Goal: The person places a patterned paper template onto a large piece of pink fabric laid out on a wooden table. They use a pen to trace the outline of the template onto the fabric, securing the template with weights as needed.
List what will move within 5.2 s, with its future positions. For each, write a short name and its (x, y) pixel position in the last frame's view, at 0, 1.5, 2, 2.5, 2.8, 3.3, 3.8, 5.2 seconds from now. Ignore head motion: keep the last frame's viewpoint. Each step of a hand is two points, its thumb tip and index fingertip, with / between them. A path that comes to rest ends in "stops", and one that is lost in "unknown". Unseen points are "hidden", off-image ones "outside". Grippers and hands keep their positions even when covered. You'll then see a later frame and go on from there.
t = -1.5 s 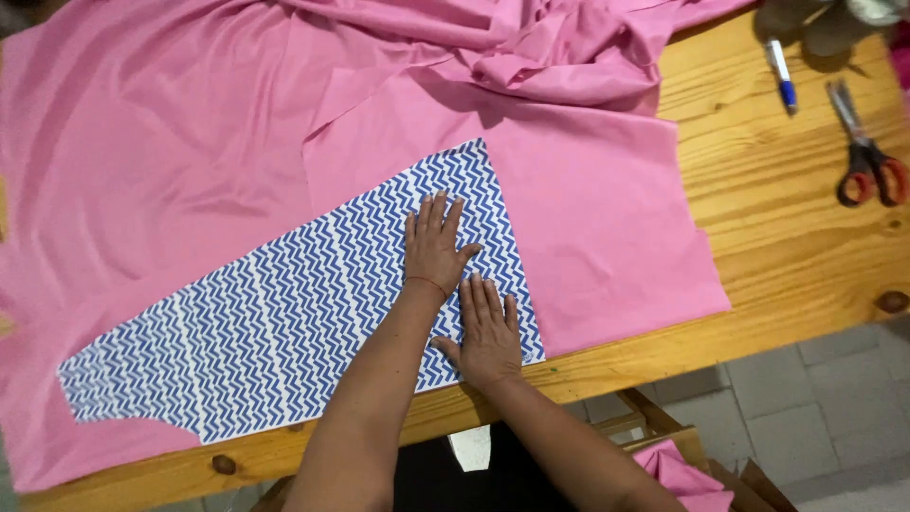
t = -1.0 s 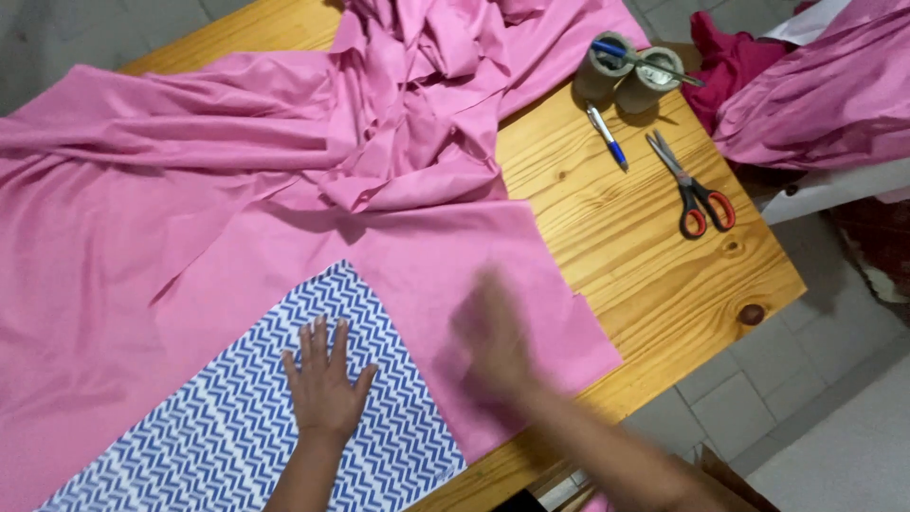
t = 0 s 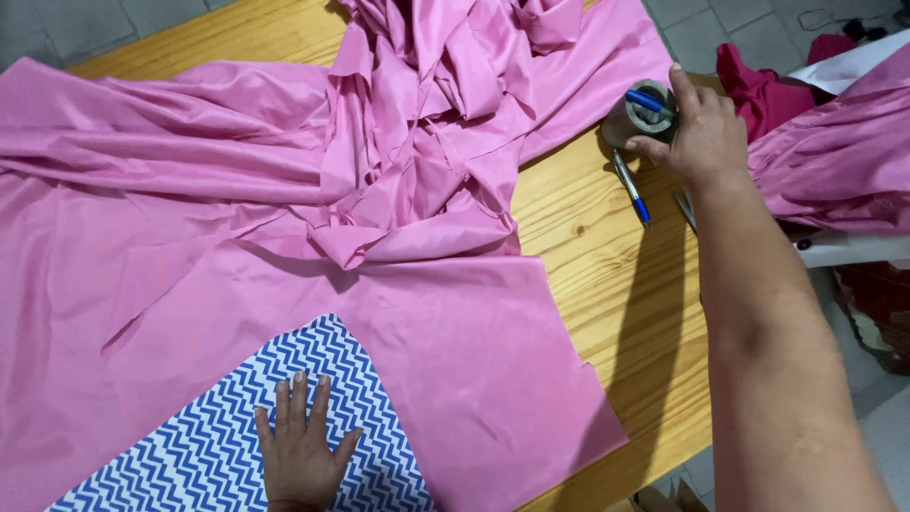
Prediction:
gray concrete cup weight: (638, 115) (394, 315) (361, 306) stops
gray concrete cup weight: hidden (395, 394) (364, 395) (376, 420) (378, 449) (381, 499) outside outside
clear ballpoint pen with blue cap: (658, 107) (402, 309) (365, 306) (395, 324) (415, 508) outside (428, 391) hidden
left hand: (359, 429)/(323, 379) (367, 430)/(314, 379) (364, 434)/(306, 383) (353, 439)/(312, 389) (357, 439)/(317, 387) (354, 439)/(314, 390) (357, 442)/(314, 392) outside
right hand: (626, 141)/(675, 67) (344, 408)/(344, 330) (301, 397)/(319, 334) (327, 421)/(331, 340) outside outside (386, 447)/(346, 438) unknown

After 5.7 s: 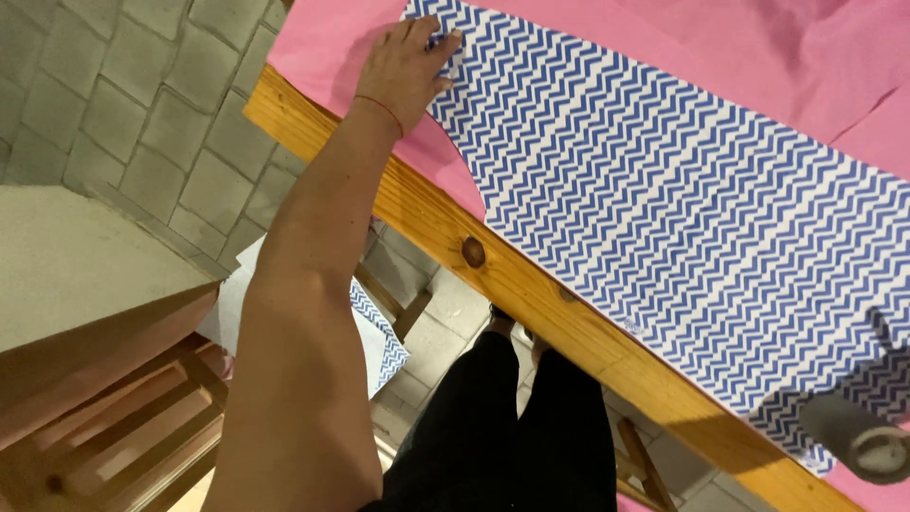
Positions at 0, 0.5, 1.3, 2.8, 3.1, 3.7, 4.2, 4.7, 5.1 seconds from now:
gray concrete cup weight: (857, 438) (857, 438) (706, 256) hidden (562, 102) stops
clear ballpoint pen with blue cap: hidden outside (719, 265) (467, 22) (426, 51) (437, 53) stops
left hand: (446, 80)/(454, 38) (392, 84)/(432, 44) (390, 74)/(421, 54) (464, 122)/(410, 56) (445, 123)/(418, 78) (435, 129)/(414, 82) (430, 122)/(410, 76) stops

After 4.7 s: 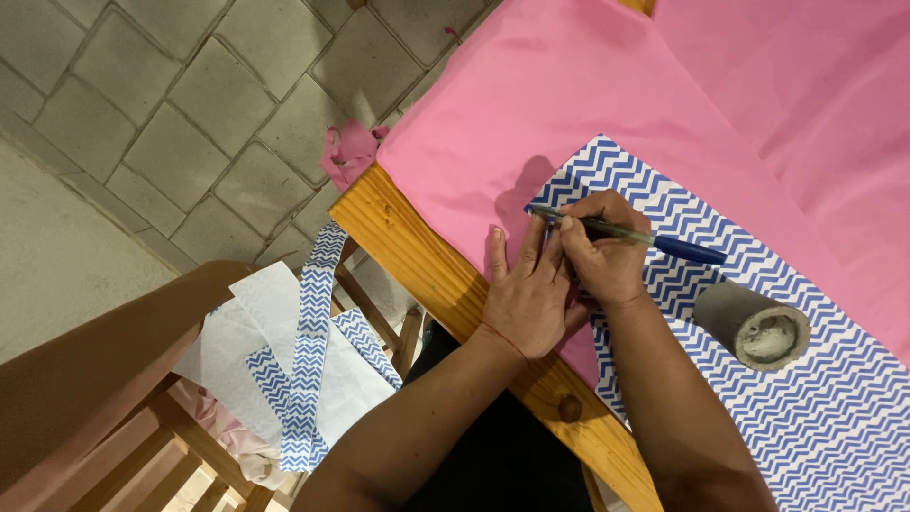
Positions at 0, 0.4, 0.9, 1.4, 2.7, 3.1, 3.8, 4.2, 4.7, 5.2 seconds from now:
clear ballpoint pen with blue cap: (627, 233) (631, 233) (626, 242) (626, 240) (643, 228) (644, 227) (652, 219) (659, 214) (673, 202) (677, 199)
right hand: (567, 215)/(570, 213) (572, 211)/(574, 208) (562, 218)/(559, 213) (563, 216)/(556, 210) (579, 201)/(573, 193) (579, 198)/(573, 190) (589, 188)/(586, 180) (595, 182)/(590, 175) (614, 166)/(610, 160) (618, 161)/(614, 157)

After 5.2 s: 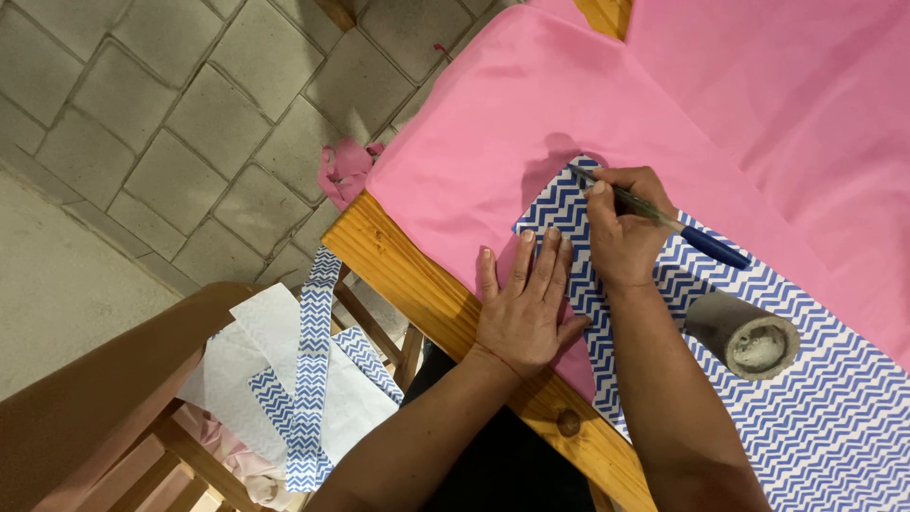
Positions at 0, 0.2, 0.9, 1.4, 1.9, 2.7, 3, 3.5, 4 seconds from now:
clear ballpoint pen with blue cap: (660, 216) (661, 216) (670, 214) (624, 242) (613, 239) (648, 239) (644, 234) (644, 393) (626, 416)
left hand: (592, 308)/(573, 244) (592, 312)/(573, 245) (593, 310)/(574, 245) (587, 315)/(565, 254) (585, 318)/(562, 268) (592, 316)/(568, 247) (593, 324)/(564, 249) (578, 310)/(568, 252) (587, 310)/(573, 262)
right hand: (601, 180)/(596, 177) (600, 182)/(596, 179) (615, 172)/(612, 169) (550, 232)/(547, 224) (544, 230)/(541, 228) (572, 224)/(569, 216) (566, 220)/(568, 212) (627, 360)/(601, 343) (595, 407)/(597, 384)

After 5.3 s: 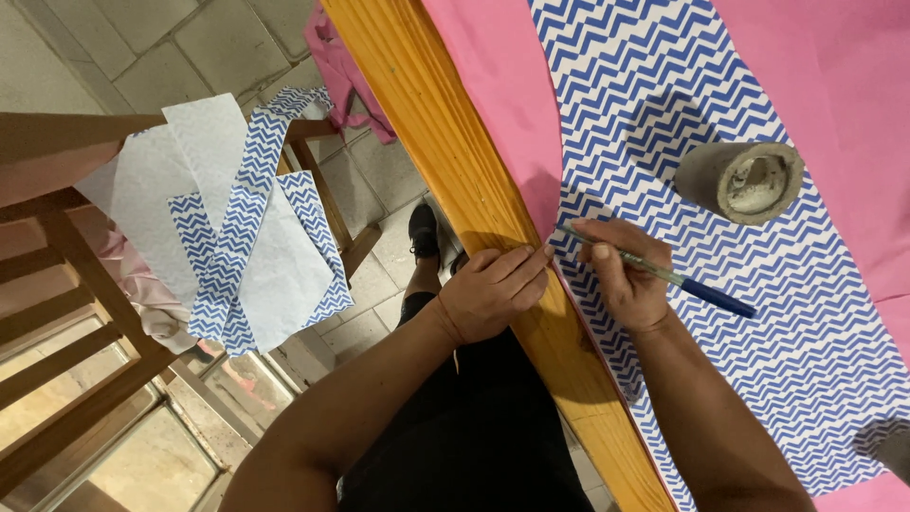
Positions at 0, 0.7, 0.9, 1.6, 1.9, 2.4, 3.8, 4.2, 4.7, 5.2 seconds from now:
clear ballpoint pen with blue cap: (655, 270) (644, 278) (642, 278) (649, 272) (652, 270) (673, 245) (665, 229) (668, 227) (674, 208) (671, 207)
left hand: (524, 276)/(551, 244) (531, 284)/(563, 264) (531, 288)/(561, 266) (535, 282)/(563, 259) (535, 281)/(560, 257) (533, 288)/(559, 263) (531, 296)/(562, 270) (531, 292)/(560, 266) (530, 288)/(559, 261) (531, 285)/(558, 258)
right hand: (597, 242)/(577, 218) (580, 247)/(578, 249) (576, 248)/(577, 250) (586, 241)/(586, 243) (588, 240)/(588, 243) (596, 220)/(595, 213) (593, 211)/(591, 209) (595, 203)/(593, 202) (595, 192)/(590, 192) (598, 188)/(594, 188)

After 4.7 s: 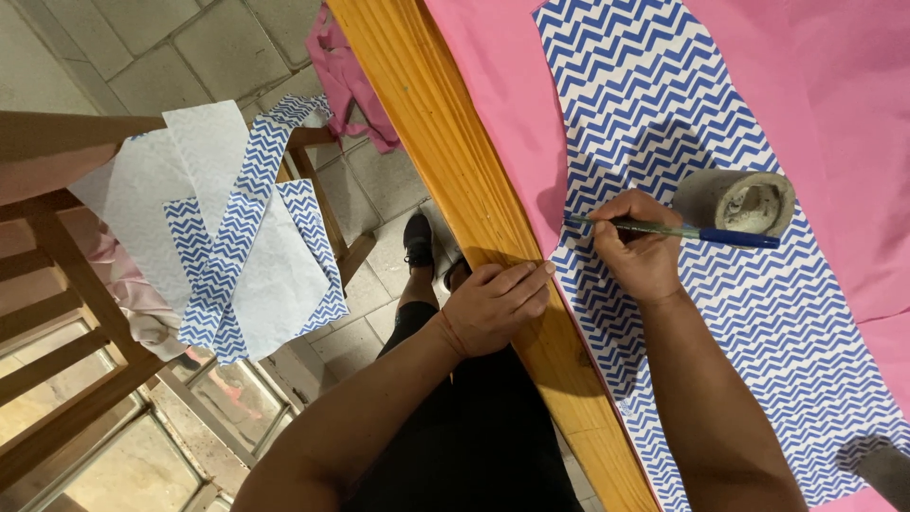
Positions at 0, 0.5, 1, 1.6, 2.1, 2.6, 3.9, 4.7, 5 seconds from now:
clear ballpoint pen with blue cap: (674, 230) (671, 230) (679, 223) (678, 211) (681, 198) (680, 187) (681, 149) (682, 121) (684, 113)
right hand: (598, 213)/(593, 212) (601, 208)/(597, 208) (604, 200)/(602, 199) (607, 189)/(602, 190) (601, 183)/(600, 183) (602, 171)/(599, 169) (604, 137)/(603, 138) (604, 112)/(600, 116) (603, 106)/(602, 108)

